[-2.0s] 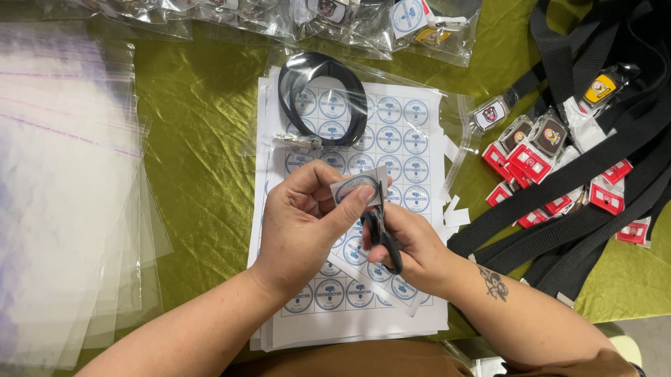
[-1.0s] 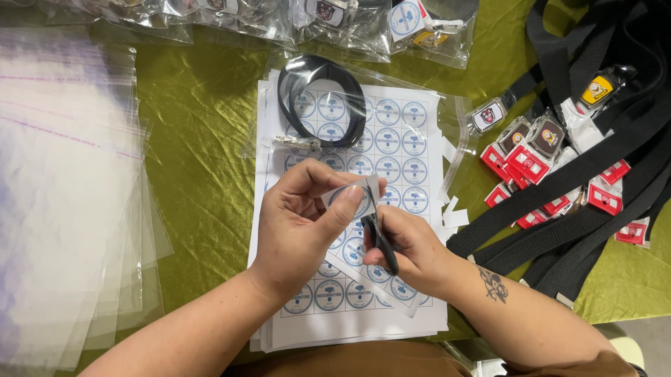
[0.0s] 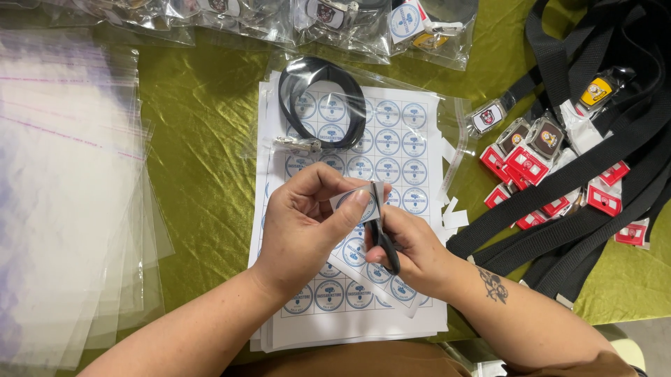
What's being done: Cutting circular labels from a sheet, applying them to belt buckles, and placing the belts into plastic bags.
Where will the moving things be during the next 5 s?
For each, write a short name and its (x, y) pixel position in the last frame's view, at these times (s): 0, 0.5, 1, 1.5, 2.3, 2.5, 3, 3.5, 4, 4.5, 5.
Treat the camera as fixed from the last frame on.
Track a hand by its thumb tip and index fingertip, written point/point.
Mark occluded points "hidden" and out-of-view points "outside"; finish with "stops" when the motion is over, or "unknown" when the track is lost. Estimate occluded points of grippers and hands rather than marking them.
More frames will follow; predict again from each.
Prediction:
black-handled scissors: (383, 230) (396, 232) (366, 216) (341, 233) stops
small cut-out label with round blue logo: (356, 203) (358, 206) (312, 207) (362, 193) (388, 205) (387, 209) (399, 210) (501, 133) (411, 150) (361, 144) (353, 147)
coiled black belt in clear plastic bag: (323, 106) (323, 106) (323, 106) (323, 106) (323, 106) (323, 106) (323, 106) (323, 106) (329, 109) (339, 122) (341, 120)
left hand: (364, 197)/(355, 202) (363, 199)/(354, 201) (312, 190)/(308, 198) (364, 184)/(364, 181) (379, 201)/(381, 197) (381, 203)/(380, 197) (395, 222)/(391, 206) (272, 101)/(266, 75) (300, 163)/(304, 85) (307, 183)/(323, 103) (329, 186)/(325, 106)
right hand: (372, 256)/(371, 244) (389, 267)/(375, 244) (372, 236)/(369, 210) (355, 257)/(355, 222) (405, 205)/(402, 204) (391, 215)/(390, 205) (411, 198)/(411, 194) (512, 140)/(510, 138) (422, 160)/(419, 155) (380, 152)/(372, 148) (378, 148)/(362, 138)

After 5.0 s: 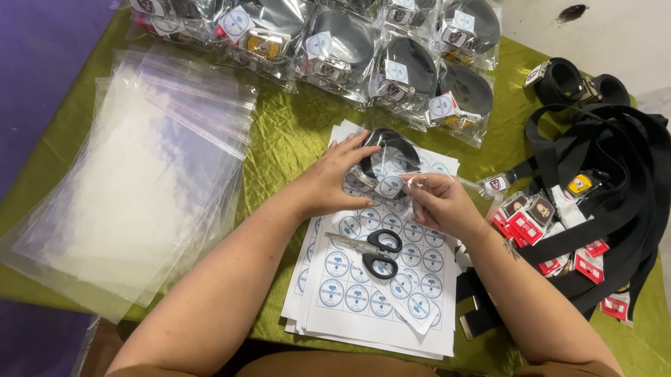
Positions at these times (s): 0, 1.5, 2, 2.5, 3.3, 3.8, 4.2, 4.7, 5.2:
coiled black belt in clear plastic bag: (386, 163) (387, 166) (391, 171) (381, 185) (388, 182) (390, 186) stops
left hand: (372, 207)/(380, 149) (366, 207)/(385, 155) (396, 204)/(376, 166) (389, 177)/(378, 157) (369, 143)/(363, 125) (364, 139)/(364, 141) (368, 143)/(364, 134) (364, 140)/(358, 127) (363, 137)/(357, 131)
right hand: (410, 190)/(398, 181) (404, 195)/(400, 197) (530, 204)/(533, 191) (443, 194)/(436, 193) (464, 163)/(462, 166) (474, 171)/(469, 171) (463, 172)/(463, 168) (458, 175)/(476, 161) (454, 177)/(459, 170)

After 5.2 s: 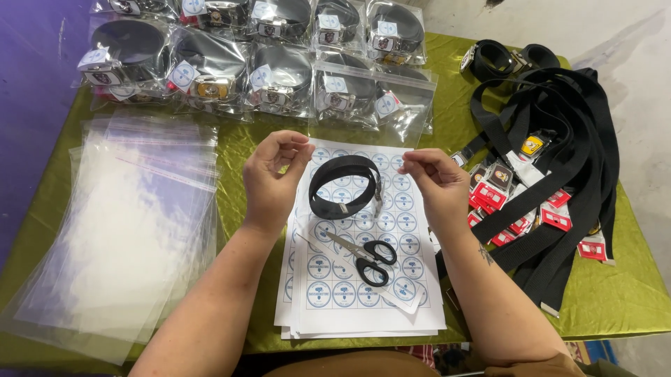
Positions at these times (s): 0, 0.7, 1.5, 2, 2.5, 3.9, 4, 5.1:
coiled black belt in clear plastic bag: (345, 185) (346, 179) (352, 178) (360, 160) (343, 153) (355, 162) stops
left hand: (311, 146)/(304, 142) (311, 145)/(313, 133) (346, 182)/(322, 137) (296, 151)/(344, 140) (310, 143)/(331, 144) (327, 163)/(331, 160) stops
right hand: (405, 163)/(406, 156) (412, 159)/(411, 149) (413, 159)/(408, 156) (422, 160)/(418, 159) (417, 156)/(398, 161) (385, 166)/(377, 164) (385, 169)/(379, 167) (380, 174)/(378, 167)

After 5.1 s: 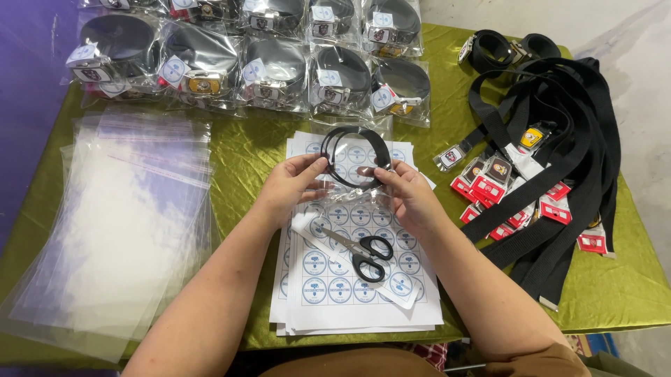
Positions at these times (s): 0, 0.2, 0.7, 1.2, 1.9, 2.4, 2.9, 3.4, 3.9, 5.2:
coiled black belt in clear plastic bag: (355, 159) (355, 160) (395, 116) (405, 67) (402, 80) (392, 83) (390, 82) (389, 81) (387, 81) (400, 79)
left hand: (325, 158)/(324, 157) (326, 159)/(325, 157) (324, 158)/(319, 144) (330, 166)/(324, 147) (329, 166)/(325, 150) (329, 167)/(326, 149) (330, 168)/(327, 150) stops
right hand: (376, 169)/(375, 162) (376, 167)/(376, 158) (422, 130)/(426, 126) (427, 62)/(429, 75) (436, 56)/(444, 48) (386, 65)/(392, 52) (381, 68)/(389, 55) (380, 69)/(390, 54) (387, 66)/(391, 50) (526, 143)/(538, 123)

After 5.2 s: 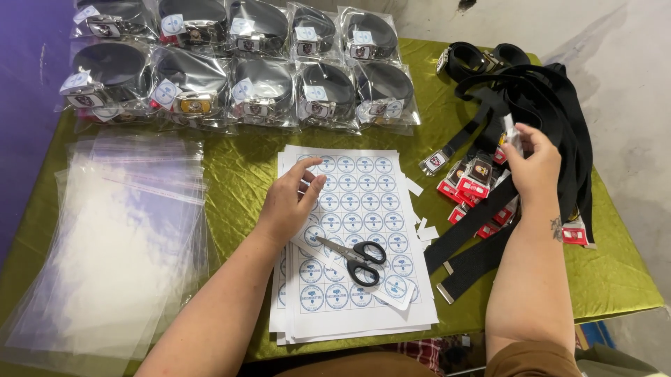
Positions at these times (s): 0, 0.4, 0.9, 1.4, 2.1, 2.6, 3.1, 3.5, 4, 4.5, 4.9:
black belt with yellow buckle and red tag: (513, 134) (432, 141) (394, 173) (365, 160) (383, 196) (379, 199) (380, 198) (381, 196) (380, 196) (378, 201) (377, 203)
left hand: (323, 179)/(323, 163) (338, 185)/(334, 171) (352, 199)/(341, 171) (329, 177)/(318, 158) (322, 175)/(322, 170) (345, 196)/(343, 190) (337, 184)/(337, 185) (332, 179)/(332, 174) (329, 179)/(331, 175) (334, 183)/(337, 183) (347, 199)/(344, 191)
right hand: (506, 145)/(515, 126) (436, 160)/(427, 148) (385, 192)/(377, 172) (382, 187)/(383, 180) (374, 195)/(374, 186) (374, 197)/(372, 189) (376, 198)/(374, 188) (374, 195)/(371, 186) (373, 196)/(371, 186) (373, 200)/(369, 192) (368, 204)/(365, 193)

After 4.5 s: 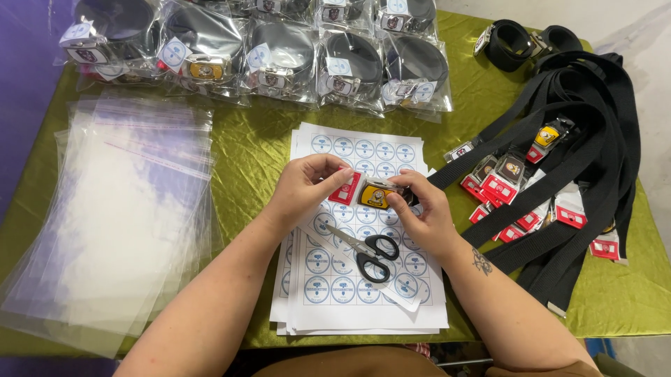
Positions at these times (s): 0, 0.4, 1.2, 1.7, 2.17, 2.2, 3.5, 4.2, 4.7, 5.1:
black belt with yellow buckle and red tag: (397, 196) (396, 198) (378, 182) (392, 197) (389, 210) (389, 211) (380, 212) (380, 203) (359, 182) (382, 204)
left hand: (352, 173)/(354, 172) (364, 191)/(361, 181) (321, 141)/(316, 140) (366, 185)/(369, 150) (376, 199)/(368, 201) (376, 198)/(365, 201) (379, 203)/(362, 208) (385, 201)/(386, 181) (287, 148)/(299, 174) (387, 212)/(387, 194)
right hand: (391, 194)/(389, 185) (386, 198)/(384, 186) (392, 188)/(395, 182) (391, 198)/(395, 193) (376, 207)/(382, 205) (376, 207)/(382, 206) (380, 209)/(384, 209) (383, 203)/(389, 201) (400, 191)/(406, 189) (383, 206)/(389, 203)

